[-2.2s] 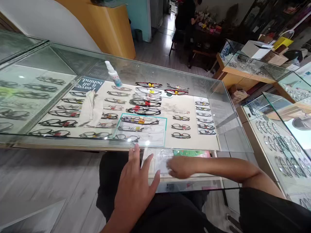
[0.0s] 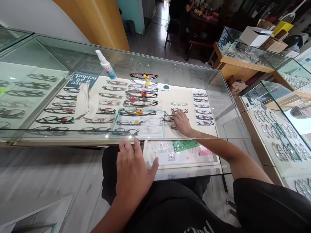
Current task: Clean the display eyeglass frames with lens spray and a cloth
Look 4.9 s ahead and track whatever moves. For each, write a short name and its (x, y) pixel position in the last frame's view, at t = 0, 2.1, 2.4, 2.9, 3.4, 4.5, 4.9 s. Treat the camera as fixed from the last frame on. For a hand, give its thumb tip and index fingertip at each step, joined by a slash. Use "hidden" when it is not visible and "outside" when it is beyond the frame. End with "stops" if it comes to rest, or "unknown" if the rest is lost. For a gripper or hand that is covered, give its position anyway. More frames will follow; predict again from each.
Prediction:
bunch of dark red and thin eyeglasses: (171, 118) (177, 95) stops
bunch of black eyeglasses with red and orange tags: (139, 107) (139, 107) (139, 107) (139, 107) (133, 105) (163, 156) (150, 129)
left hand: (154, 156)/(136, 139) (150, 161)/(131, 142) (152, 157)/(133, 140) (155, 154)/(144, 143) (154, 162)/(148, 148) (148, 164)/(142, 147) (150, 163)/(142, 147)
right hand: (174, 120)/(171, 119) (174, 95)/(174, 97) (156, 140)/(162, 143) (152, 144)/(165, 146) (140, 109)/(145, 109) (170, 157)/(172, 158) (155, 131)/(156, 130)

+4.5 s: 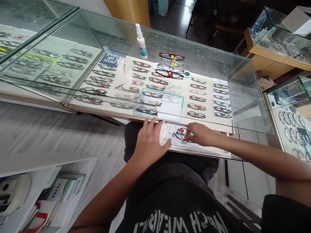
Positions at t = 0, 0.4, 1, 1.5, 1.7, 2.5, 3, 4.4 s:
bunch of black eyeglasses with red and orange tags: (181, 134) (169, 110) (168, 110) (167, 110) (170, 110) stops
black eyeglasses with red tag: (169, 74) (169, 74) (169, 74) (169, 74) (169, 74) (164, 72) (188, 142) (171, 100)
left hand: (167, 138)/(163, 123) (169, 137)/(162, 123) (169, 136)/(163, 123) (169, 136)/(163, 123) (167, 136)/(163, 123) (168, 136)/(164, 125) (165, 138)/(165, 127) (162, 134)/(153, 110)
right hand: (186, 137)/(187, 138) (172, 113)/(173, 113) (169, 115)/(171, 113) (170, 111)/(171, 108) (176, 127)/(175, 127) (166, 73)/(170, 74) (189, 143)/(191, 143) (171, 97)/(173, 96)

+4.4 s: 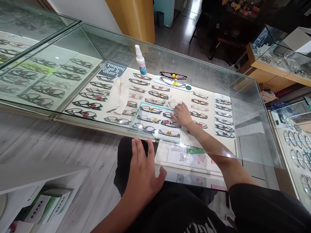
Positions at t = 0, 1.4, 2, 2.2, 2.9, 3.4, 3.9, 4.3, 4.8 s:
bunch of red and thin eyeglasses with yellow tags: (173, 79) (173, 79) (170, 78) (171, 94) (177, 144) (165, 112) (180, 95) stops
left hand: (158, 164)/(150, 140) (162, 163)/(150, 141) stops
right hand: (171, 114)/(173, 111) (160, 165)/(176, 168) (173, 83)/(175, 85) (174, 99)/(176, 100) (181, 144)/(180, 146) (166, 116)/(164, 115) (181, 98)/(179, 100) (179, 98)/(178, 100) (178, 96)/(178, 96)

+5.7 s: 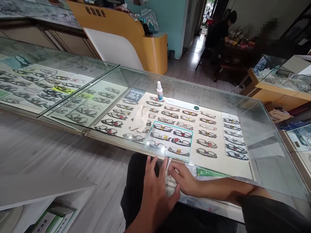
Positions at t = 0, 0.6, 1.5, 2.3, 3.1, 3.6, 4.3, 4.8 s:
white cleaning cloth: (140, 119) (140, 119) (140, 119) (140, 119) (140, 119) (140, 119) (137, 126) (101, 124)
white drawer with green and pink papers: (204, 183) (207, 181) (201, 177) stops
white drawer with pink cloths and plastic bags: hidden hidden (129, 151) (129, 149) (123, 152) (116, 165) (114, 163) (114, 163)
left hand: (173, 181)/(165, 159) (176, 179)/(155, 163) (149, 149)/(151, 149) (152, 154)/(148, 155) (148, 163)/(144, 164) (138, 197)/(136, 197) (135, 143)/(147, 130) (97, 129)/(108, 124)
right hand: (168, 166)/(170, 176) (199, 204)/(187, 182) (218, 166)/(226, 149) (217, 169)/(226, 149) (222, 165)/(229, 151) (222, 164)/(231, 151) (221, 164)/(232, 152) (151, 184)/(152, 186)

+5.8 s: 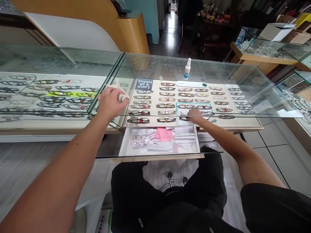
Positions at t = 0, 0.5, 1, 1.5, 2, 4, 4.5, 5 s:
black oval eyeglasses: (186, 118) (180, 130) (184, 106) stops
thin brown eyeglasses with yellow tag: (186, 116) (180, 129) (184, 102) (184, 102) (184, 97) (182, 95) stops
right hand: (188, 118)/(189, 118) (182, 132)/(182, 130) (188, 106)/(187, 105) (186, 105)/(186, 102) (181, 102)/(184, 95) (223, 97)/(226, 93) stops

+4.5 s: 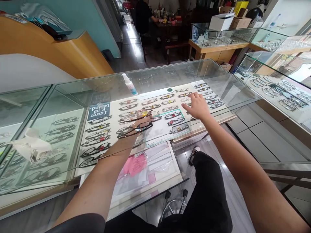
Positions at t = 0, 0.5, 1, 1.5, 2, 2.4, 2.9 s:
white lens spray bottle: (130, 85) (130, 85) (130, 85) (130, 85) (130, 85) (130, 84) (95, 89)
dark eyeglasses with yellow tag: hidden hidden (175, 156) (143, 105) (144, 106) (139, 107) (139, 107)

